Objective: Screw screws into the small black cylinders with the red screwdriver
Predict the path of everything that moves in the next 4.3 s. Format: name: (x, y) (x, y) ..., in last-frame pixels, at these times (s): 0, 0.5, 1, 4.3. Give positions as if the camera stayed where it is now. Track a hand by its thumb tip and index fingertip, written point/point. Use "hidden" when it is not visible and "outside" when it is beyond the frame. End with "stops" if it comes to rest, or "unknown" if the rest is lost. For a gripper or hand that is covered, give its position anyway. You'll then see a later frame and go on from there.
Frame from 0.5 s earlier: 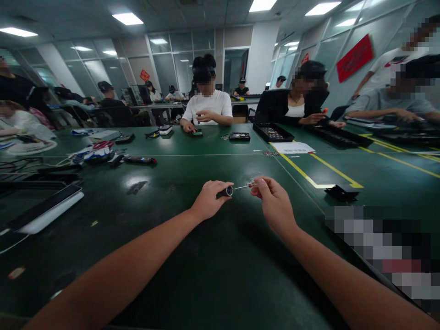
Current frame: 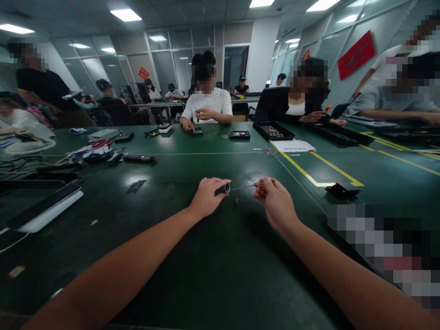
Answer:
small black cylinder with silver rim: (223, 189) (229, 198) (250, 202) (46, 216)
red screwdriver: (256, 185) (263, 180) (262, 180) (253, 184)
left hand: (226, 192)/(230, 181) (230, 203)/(236, 195) (256, 211)/(251, 204) (55, 214)/(60, 198)
right hand: (262, 176)/(259, 181) (272, 173)/(268, 177) (271, 171)/(269, 177) (258, 174)/(257, 181)

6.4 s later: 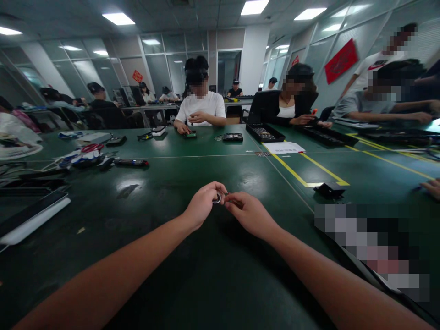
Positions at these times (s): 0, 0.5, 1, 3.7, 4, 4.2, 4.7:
small black cylinder with silver rim: (217, 198) (217, 195) (219, 197) (227, 196) (226, 196) (227, 197) (214, 190)
red screwdriver: (228, 199) (239, 191) (234, 192) hidden hidden hidden (238, 185)
small round metal insert: hidden (218, 195) (222, 197) (228, 195) (228, 195) (228, 196) (215, 189)
right hand: (227, 204)/(222, 204) (237, 191)/(234, 186) (235, 195)/(231, 189) (224, 204)/(228, 192) (224, 204)/(227, 193) (224, 205)/(227, 192) (240, 186)/(236, 181)

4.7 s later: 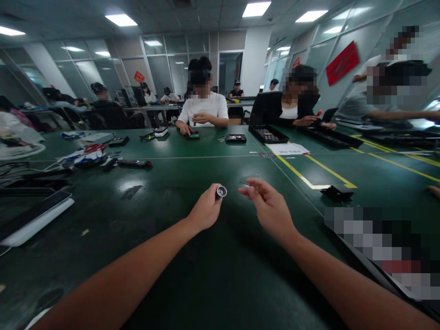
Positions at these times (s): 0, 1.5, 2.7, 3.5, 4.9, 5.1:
red screwdriver: (246, 187) (244, 199) (243, 195) (251, 191) (247, 197) (245, 193)
small round metal insert: (221, 192) (223, 196) (222, 196) (224, 198) (226, 199) (223, 196)
left hand: (222, 197)/(226, 193) (226, 201)/(227, 196) stops
right hand: (248, 189)/(244, 183) (250, 186)/(242, 196) (253, 190)/(245, 189) (259, 181)/(255, 187) (256, 186)/(247, 193) (252, 187)/(248, 187)

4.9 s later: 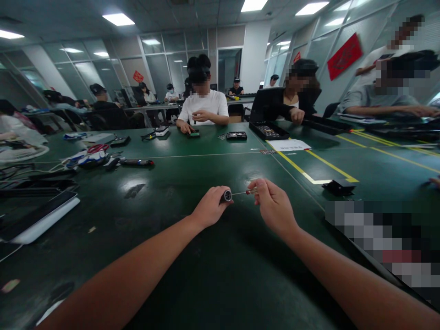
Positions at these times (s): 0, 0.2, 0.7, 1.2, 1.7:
small black cylinder with silver rim: (225, 196) (223, 193) (224, 194) (223, 194) (216, 188)
red screwdriver: (248, 192) (246, 188) (252, 187) (250, 186) (254, 183)
left hand: (230, 201)/(231, 197) (229, 198)/(228, 194) (226, 198)/(227, 195) (226, 199)/(226, 194) (223, 192)/(221, 187)
right hand: (257, 181)/(248, 188) (253, 183)/(249, 182) (259, 175)/(255, 182) (258, 177)/(254, 183) (263, 174)/(258, 180)

